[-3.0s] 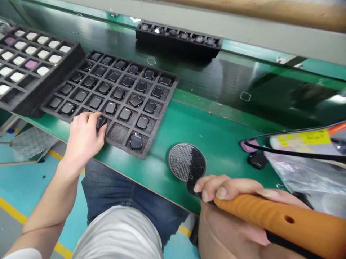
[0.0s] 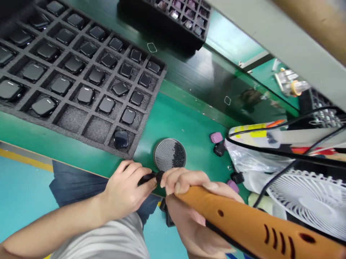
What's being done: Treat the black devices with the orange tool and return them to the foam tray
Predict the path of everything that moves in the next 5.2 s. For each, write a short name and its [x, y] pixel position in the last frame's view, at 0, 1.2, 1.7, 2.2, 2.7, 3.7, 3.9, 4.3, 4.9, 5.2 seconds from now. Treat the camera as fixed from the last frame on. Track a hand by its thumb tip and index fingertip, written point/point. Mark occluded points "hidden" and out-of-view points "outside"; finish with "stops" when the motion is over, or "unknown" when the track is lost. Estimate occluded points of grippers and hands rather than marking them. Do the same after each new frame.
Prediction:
orange electric screwdriver: [246, 224] [281, 233] [250, 219] [228, 218] [282, 225] [274, 206] [285, 229] [250, 218] [239, 219] [233, 220]
left hand: [153, 185]/[156, 182] [154, 190]/[157, 183] [155, 190]/[157, 183] [156, 188]/[157, 182] [157, 194]/[156, 180] [148, 187]/[156, 182] [152, 186]/[158, 181] stops
right hand: outside/[213, 190] outside/[249, 197] outside/[225, 193] outside/[213, 194] [290, 248]/[250, 188] [278, 227]/[245, 180] outside/[254, 192] outside/[229, 192] unknown

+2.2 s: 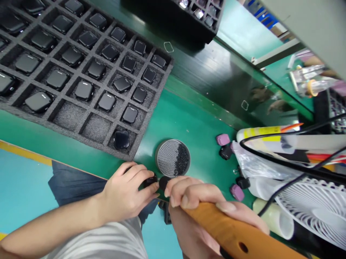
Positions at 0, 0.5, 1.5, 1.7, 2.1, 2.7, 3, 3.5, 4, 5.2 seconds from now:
orange electric screwdriver: [243, 241] [313, 257] [300, 230] [314, 258] [270, 243] [256, 243] [248, 242] [316, 236] [315, 241] [259, 243]
left hand: [156, 190]/[157, 185] [158, 197]/[157, 182] [148, 189]/[157, 184] [153, 188]/[158, 184] [153, 189]/[158, 184] [153, 188]/[157, 185] [154, 187]/[159, 184] [149, 191]/[156, 183] [147, 190]/[157, 184] [154, 191]/[159, 184]
right hand: outside/[225, 209] outside/[271, 205] [305, 255]/[263, 194] outside/[275, 210] outside/[243, 208] unknown

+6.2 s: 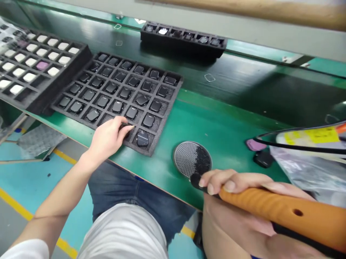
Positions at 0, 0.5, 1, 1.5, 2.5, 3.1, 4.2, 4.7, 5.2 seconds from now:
orange electric screwdriver: [297, 216] [342, 201] [307, 199] [311, 204] [254, 203] [280, 206] [287, 233] hidden hidden
black smartwatch body: [92, 115] [92, 115] [137, 152] [166, 176] [169, 179] [169, 179] [171, 183] stops
left hand: [131, 126]/[130, 123] [97, 116]/[92, 108] [132, 166]/[140, 150] [169, 183]/[176, 179] [172, 187]/[178, 184] [176, 187]/[180, 181] [181, 196]/[180, 187] [181, 196]/[180, 186] [179, 193]/[180, 186]
right hand: outside/[269, 184] [281, 196]/[343, 173] [270, 200]/[282, 170] [278, 213]/[289, 175] [258, 236]/[245, 181] [297, 233]/[266, 175] [264, 235]/[228, 208] unknown

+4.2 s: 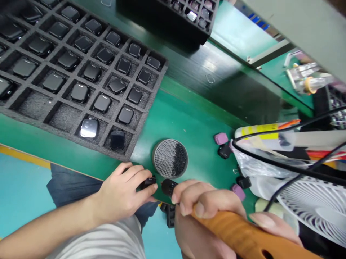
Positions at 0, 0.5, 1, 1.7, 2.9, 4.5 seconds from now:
orange electric screwdriver: [257, 245] hidden hidden [271, 249] [293, 229] hidden
left hand: [156, 196]/[156, 186] [156, 195]/[156, 185] [155, 193]/[156, 185] [155, 194]/[155, 184] [144, 189]/[152, 187] [152, 188]/[156, 185]

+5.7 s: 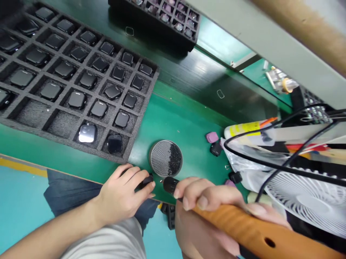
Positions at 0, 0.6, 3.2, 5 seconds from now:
orange electric screwdriver: [268, 240] [245, 225] [268, 199] [239, 225]
black smartwatch body: [144, 182] [145, 181] [62, 125] [62, 125]
black smartwatch body: [3, 97] [3, 97] [125, 189] [139, 181]
left hand: [150, 191]/[154, 184] [150, 190]/[153, 184] [122, 197]/[144, 187] [143, 185]/[150, 184]
right hand: outside/[257, 208] outside/[227, 198] [241, 200]/[272, 176] outside/[187, 190]

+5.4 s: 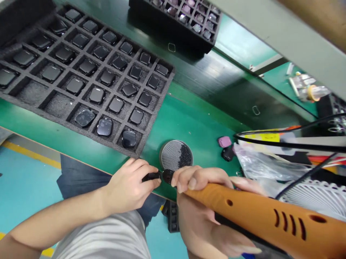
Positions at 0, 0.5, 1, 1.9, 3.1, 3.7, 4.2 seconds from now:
orange electric screwdriver: [254, 214] [253, 213] [295, 206] [291, 210] [277, 227] [259, 226] [294, 219]
left hand: [154, 182]/[160, 181] [155, 183]/[160, 182] [154, 185]/[161, 175] [152, 186]/[160, 179] [159, 188]/[161, 180] [160, 187]/[161, 181] [155, 189]/[160, 182]
right hand: outside/[239, 179] outside/[237, 187] [277, 213]/[266, 175] [292, 227]/[266, 180] outside/[251, 196] outside/[235, 194] [302, 247]/[266, 189]

